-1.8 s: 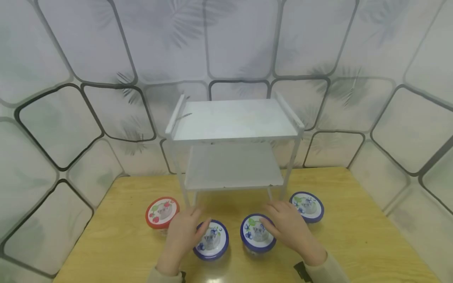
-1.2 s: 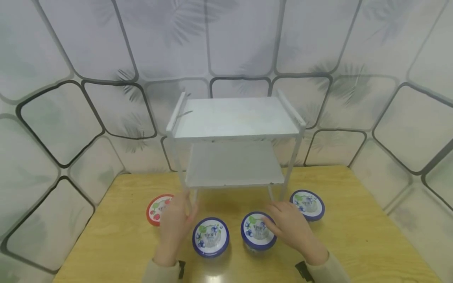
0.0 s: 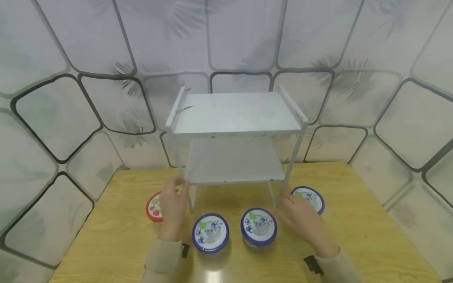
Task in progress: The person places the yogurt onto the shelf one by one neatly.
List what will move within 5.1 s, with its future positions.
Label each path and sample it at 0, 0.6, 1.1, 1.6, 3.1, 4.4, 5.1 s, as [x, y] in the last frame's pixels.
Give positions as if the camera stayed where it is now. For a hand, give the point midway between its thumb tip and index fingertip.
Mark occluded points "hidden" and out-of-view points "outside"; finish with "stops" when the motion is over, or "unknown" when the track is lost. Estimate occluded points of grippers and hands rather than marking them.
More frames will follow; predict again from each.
yogurt tub with blue lid: [308, 202] [308, 202] [304, 203] [304, 203] [304, 200] [295, 186] [271, 170]
right hand: [275, 205] [295, 200] [299, 198] [300, 198] [302, 195] [293, 180] [269, 162]

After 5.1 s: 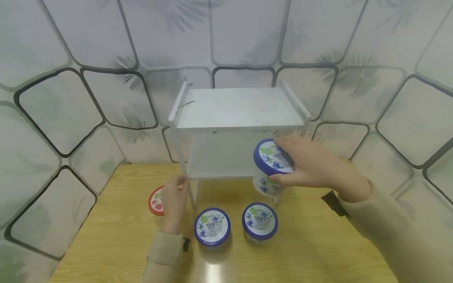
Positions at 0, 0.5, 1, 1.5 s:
yogurt tub with blue lid: [273, 166] [254, 131] [230, 99] [213, 90]
right hand: [271, 158] [252, 129] [227, 101] [209, 92]

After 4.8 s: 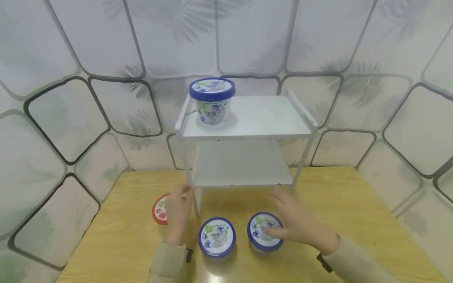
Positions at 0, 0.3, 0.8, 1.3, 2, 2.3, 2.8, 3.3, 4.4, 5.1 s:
yogurt tub with blue lid: [265, 233] [265, 233] [266, 233] [266, 234] [266, 234] [266, 234] [267, 229] [271, 212] [279, 152] [279, 105]
right hand: [264, 213] [261, 225] [258, 232] [258, 232] [257, 232] [257, 232] [260, 226] [266, 209] [273, 146] [273, 92]

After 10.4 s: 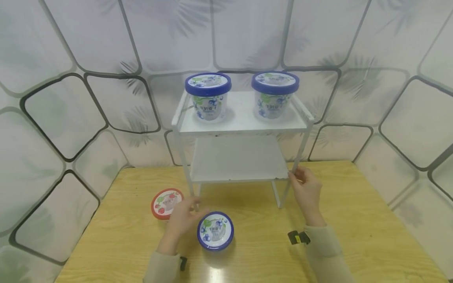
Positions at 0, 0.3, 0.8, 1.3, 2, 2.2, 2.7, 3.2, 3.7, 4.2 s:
yogurt tub with blue lid: [215, 231] [215, 231] [216, 232] [215, 231] [221, 216] [223, 210] [225, 191] [224, 162] [220, 154] [216, 153]
left hand: [207, 204] [212, 214] [216, 228] [218, 229] [223, 214] [225, 208] [226, 191] [225, 159] [220, 149] [216, 149]

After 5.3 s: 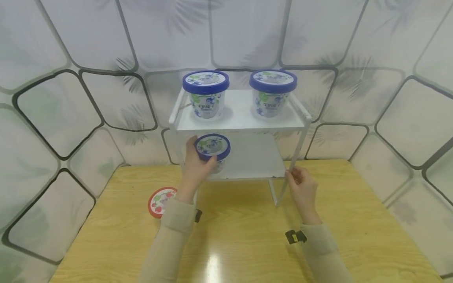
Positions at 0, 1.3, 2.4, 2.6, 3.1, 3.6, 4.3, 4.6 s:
left hand: [206, 147] [211, 165] [202, 181] [195, 189] [167, 192] [165, 201] [166, 202] [169, 206]

